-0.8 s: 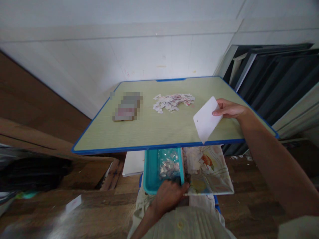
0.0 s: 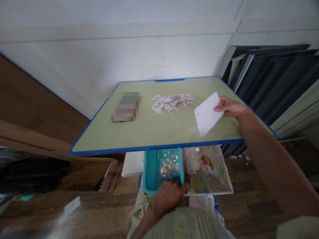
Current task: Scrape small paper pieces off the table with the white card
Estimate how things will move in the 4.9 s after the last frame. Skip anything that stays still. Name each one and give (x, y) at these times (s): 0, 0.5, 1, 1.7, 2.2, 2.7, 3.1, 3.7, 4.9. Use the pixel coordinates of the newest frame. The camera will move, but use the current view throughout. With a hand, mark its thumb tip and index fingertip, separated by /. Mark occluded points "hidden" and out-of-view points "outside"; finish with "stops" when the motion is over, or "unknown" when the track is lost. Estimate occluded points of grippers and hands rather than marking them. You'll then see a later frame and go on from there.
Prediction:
white plastic card: (208, 114) (214, 94) (203, 100) (187, 111) (196, 109) (189, 112) (187, 113) (181, 114) (175, 127)
small pink paper scrap: hidden (192, 106) (186, 113) (171, 127) (171, 127) (171, 127) (171, 129) hidden hidden
right hand: (214, 110)/(207, 104) (217, 96)/(219, 89) (210, 102)/(208, 97) (195, 112)/(191, 108) (201, 107)/(198, 103) (197, 113)/(193, 109) (195, 114)/(191, 111) (190, 117)/(187, 115) (185, 129)/(180, 127)

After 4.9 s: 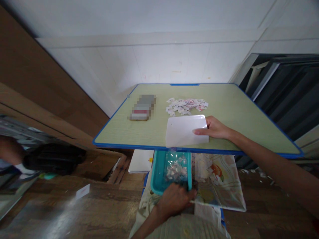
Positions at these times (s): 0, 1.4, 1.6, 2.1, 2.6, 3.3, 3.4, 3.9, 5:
white plastic card: (187, 131) (227, 93) (221, 96) (218, 100) (213, 106) (214, 116) (214, 120) (215, 125) (212, 111)
small red and white paper scrap: hidden hidden hidden (196, 115) (198, 124) (206, 138) (210, 144) hidden hidden
right hand: (197, 134)/(192, 132) (231, 94)/(233, 88) (226, 99)/(227, 92) (222, 102)/(221, 96) (219, 107)/(217, 102) (221, 115)/(213, 109) (221, 119)/(211, 112) (222, 122)/(212, 116) (217, 113)/(212, 106)

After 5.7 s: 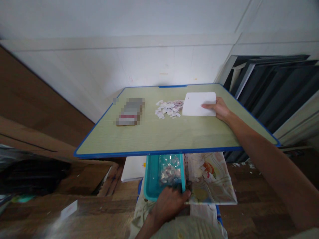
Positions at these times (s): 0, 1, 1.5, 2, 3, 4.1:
white plastic card: (199, 104) (195, 114) (187, 121) (183, 121) (180, 129) (213, 95)
right hand: (203, 107)/(202, 101) (199, 114)/(195, 109) (194, 122)/(189, 117) (190, 123)/(184, 116) (188, 129)/(182, 124) (216, 95)/(217, 91)

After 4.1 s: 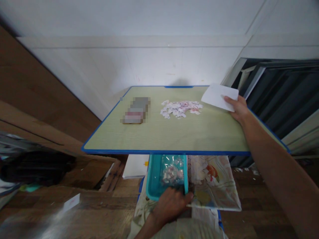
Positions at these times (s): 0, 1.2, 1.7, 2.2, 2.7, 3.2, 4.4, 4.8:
white plastic card: (220, 98) (217, 110) (213, 115) (206, 117) (187, 123) (185, 120) (175, 129) (176, 129)
right hand: (224, 98)/(224, 93) (221, 110)/(218, 106) (218, 114)/(212, 109) (210, 116)/(206, 112) (195, 123)/(189, 117) (192, 122)/(187, 116) (183, 129)/(178, 125) (184, 129)/(179, 125)

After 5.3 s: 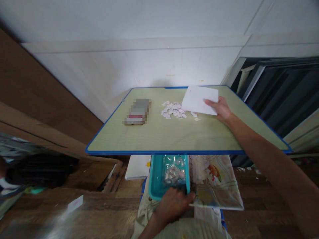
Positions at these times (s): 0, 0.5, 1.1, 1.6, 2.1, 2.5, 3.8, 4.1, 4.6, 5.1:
white plastic card: (201, 100) (214, 102) (213, 107) (213, 106) (210, 106) (215, 105) (207, 113) (207, 110) (210, 107) (210, 108)
right hand: (207, 102)/(205, 98) (217, 104)/(216, 100) (217, 107)/(216, 103) (217, 106)/(216, 103) (214, 108)/(214, 104) (218, 107)/(217, 102) (211, 114)/(209, 111) (212, 111)/(209, 107) (214, 108)/(213, 104) (214, 109)/(213, 105)

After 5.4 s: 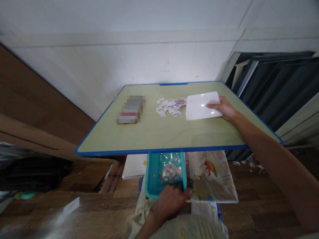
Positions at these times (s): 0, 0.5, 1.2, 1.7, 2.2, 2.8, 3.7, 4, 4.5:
white plastic card: (203, 106) (206, 103) (208, 104) (207, 122) (207, 118) (199, 106) (180, 125) (175, 129) (174, 132)
small white paper scrap: hidden (191, 116) (192, 119) (204, 146) hidden hidden hidden hidden hidden
right hand: (208, 107)/(206, 103) (210, 104)/(209, 100) (212, 105)/(211, 101) (212, 120)/(209, 119) (212, 115)/(205, 112) (205, 109)/(201, 106) (186, 129)/(187, 127) (182, 134)/(182, 132) (183, 137)/(181, 135)

